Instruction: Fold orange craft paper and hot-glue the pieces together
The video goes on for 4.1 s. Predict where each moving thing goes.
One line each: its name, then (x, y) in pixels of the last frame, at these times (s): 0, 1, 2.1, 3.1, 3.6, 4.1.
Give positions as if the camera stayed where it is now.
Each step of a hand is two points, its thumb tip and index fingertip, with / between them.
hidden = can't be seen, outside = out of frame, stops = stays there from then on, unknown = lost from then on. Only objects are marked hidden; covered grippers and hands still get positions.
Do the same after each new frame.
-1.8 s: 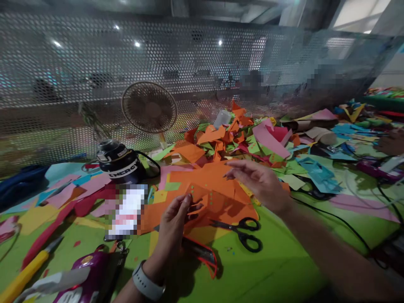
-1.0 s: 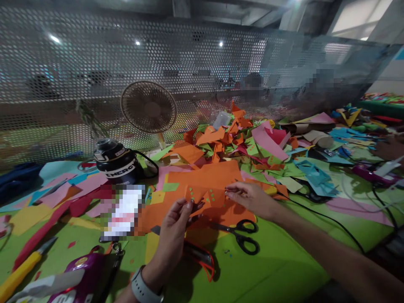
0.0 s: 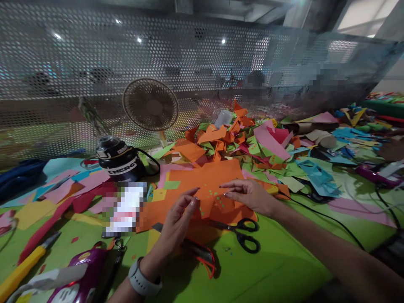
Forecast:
small orange paper piece with green dots: (218, 202) (216, 133) (211, 134) stops
orange sheet with green confetti: (208, 212) (208, 212) (208, 212) (210, 200) (207, 188) (212, 175)
left hand: (198, 199)/(199, 209) (192, 198)/(192, 195) (208, 213)/(209, 206) (214, 241)/(205, 212) (213, 247)/(202, 217) (206, 251)/(198, 221)
right hand: (224, 195)/(218, 189) (234, 124)/(233, 123) (234, 188)/(231, 189) (214, 186)/(216, 185) (213, 168)/(216, 171) (223, 163)/(223, 163)

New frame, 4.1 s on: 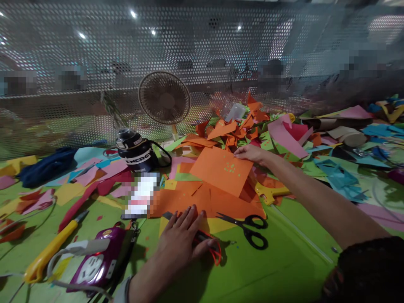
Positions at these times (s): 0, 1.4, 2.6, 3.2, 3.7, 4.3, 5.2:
orange sheet with green confetti: (222, 170) (220, 160) (226, 173) stops
large plain orange sheet: (218, 198) (218, 198) (197, 219) (228, 250) (191, 253) (204, 240) (205, 240)
yellow hot glue gun: (268, 193) (268, 193) (268, 193) (268, 193) (268, 193) (261, 192) (272, 182)
left hand: (213, 242)/(206, 213) (233, 222)/(224, 197) (208, 263)/(210, 248) (185, 252)/(205, 238) (155, 252)/(176, 229) (161, 230)/(182, 217) (165, 228)/(182, 215)
right hand: (232, 159)/(233, 159) (227, 143)/(224, 145) (217, 198)/(219, 197) (229, 212)/(229, 212) (245, 234)/(239, 217) (275, 197)/(257, 186) (298, 195)/(278, 182)

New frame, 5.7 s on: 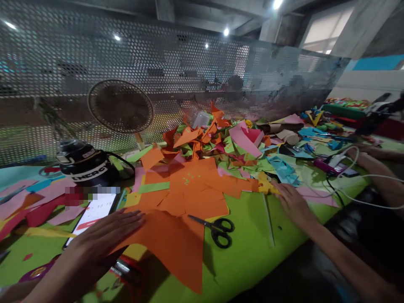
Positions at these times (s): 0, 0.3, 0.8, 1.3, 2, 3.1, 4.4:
large plain orange sheet: (169, 240) (164, 226) (143, 214) (149, 193) (147, 192) (179, 217) (175, 207)
black-handled scissors: (213, 227) (213, 227) (212, 224) (230, 232) (232, 179) stops
left hand: (124, 240)/(142, 222) (123, 224)/(135, 212) (108, 213)/(117, 209) (120, 197)/(120, 203) (123, 197)/(117, 210) (169, 226)/(177, 224) (164, 212)/(161, 223)
right hand: (278, 194)/(270, 180) (245, 206)/(235, 188) (229, 235)/(208, 225) (240, 232)/(214, 219) (208, 204)/(201, 179) (203, 208)/(189, 211) (188, 240)/(179, 211)

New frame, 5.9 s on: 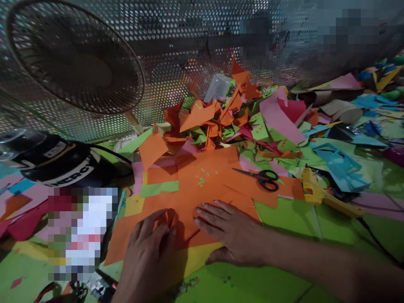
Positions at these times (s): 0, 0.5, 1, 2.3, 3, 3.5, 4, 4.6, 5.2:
large plain orange sheet: (187, 217) (187, 217) (187, 218) (196, 215) (197, 216) (197, 215) (195, 216) (189, 221) (183, 209)
left hand: (173, 230)/(172, 234) (171, 230)/(172, 234) (173, 228)/(176, 230) (181, 233)/(205, 216) (183, 234)/(206, 218) (182, 234)/(208, 216) (176, 238)/(202, 222) (120, 284)/(171, 250) (142, 275)/(162, 238)
right hand: (208, 268)/(194, 221) (207, 264)/(194, 220) (209, 261)/(195, 220) (219, 255)/(211, 204) (374, 149)/(364, 138) (245, 228)/(233, 190) (213, 268)/(205, 212) (223, 249)/(218, 206) (210, 217)/(211, 204)

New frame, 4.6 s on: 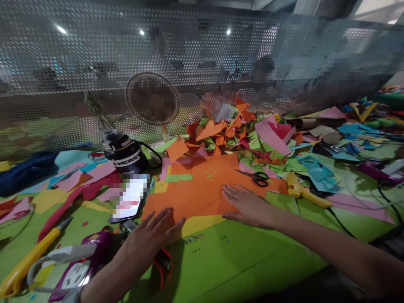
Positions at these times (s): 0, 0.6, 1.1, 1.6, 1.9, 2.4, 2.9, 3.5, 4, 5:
large plain orange sheet: (199, 199) (195, 191) (206, 181) (212, 205) (211, 209) (213, 198) (217, 196) stops
left hand: (147, 236)/(183, 221) (171, 215)/(183, 197) (188, 194)/(187, 177) (206, 213)/(212, 208) (202, 222)/(211, 210) (206, 197)/(199, 206) (215, 198)/(200, 203) (217, 214)/(218, 194) (226, 251)/(227, 208) (226, 251)/(229, 210)
right hand: (222, 217)/(220, 193) (214, 199)/(215, 190) (229, 181)/(230, 180) (236, 192)/(224, 191) (235, 207)/(222, 194) (225, 200)/(237, 204) (230, 196)/(243, 201) (231, 200)/(239, 202) (233, 198)/(239, 200) (238, 193)/(238, 190)

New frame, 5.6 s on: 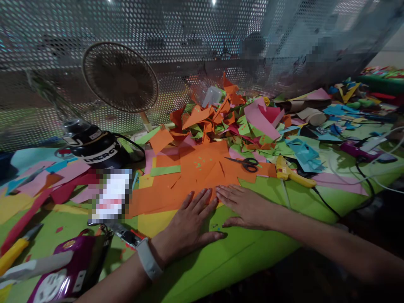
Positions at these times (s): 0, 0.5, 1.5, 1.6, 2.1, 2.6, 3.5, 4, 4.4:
large plain orange sheet: (203, 186) (202, 188) (201, 189) (201, 190) (205, 187) (205, 187) (206, 186) (207, 189) (185, 148)
left hand: (221, 239)/(219, 199) (195, 249)/(198, 203) (186, 254)/(190, 206) (186, 255)/(190, 207) (203, 203)/(192, 212) (216, 203)/(197, 218) (199, 199)/(193, 187) (201, 195)/(205, 190) (163, 152)/(162, 149)
right hand: (222, 227)/(214, 197) (230, 230)/(219, 194) (216, 206)/(233, 204) (225, 203)/(242, 202) (216, 203)/(232, 201) (215, 205)/(233, 204) (220, 199)/(236, 204) (223, 197)/(239, 204) (206, 200)/(219, 208)

